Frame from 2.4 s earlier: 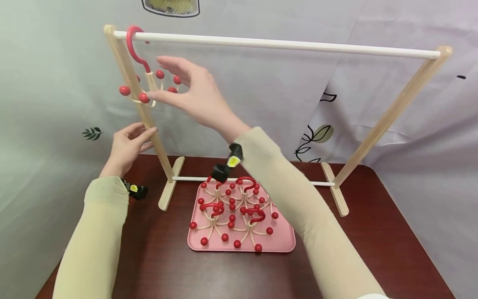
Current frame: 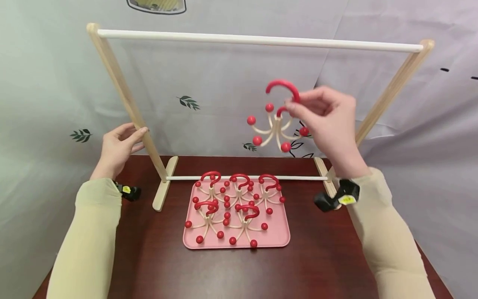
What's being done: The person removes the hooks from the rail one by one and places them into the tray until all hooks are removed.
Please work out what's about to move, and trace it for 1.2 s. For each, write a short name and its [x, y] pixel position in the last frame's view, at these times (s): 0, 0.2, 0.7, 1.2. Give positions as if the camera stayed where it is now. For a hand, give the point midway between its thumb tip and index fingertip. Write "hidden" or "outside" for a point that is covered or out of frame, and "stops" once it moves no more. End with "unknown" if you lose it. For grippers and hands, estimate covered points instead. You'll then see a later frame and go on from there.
red and cream multi-prong hook: [277, 123] [282, 160] [286, 215] [281, 222]
right hand: [287, 99] [293, 144] [296, 208] [288, 216]

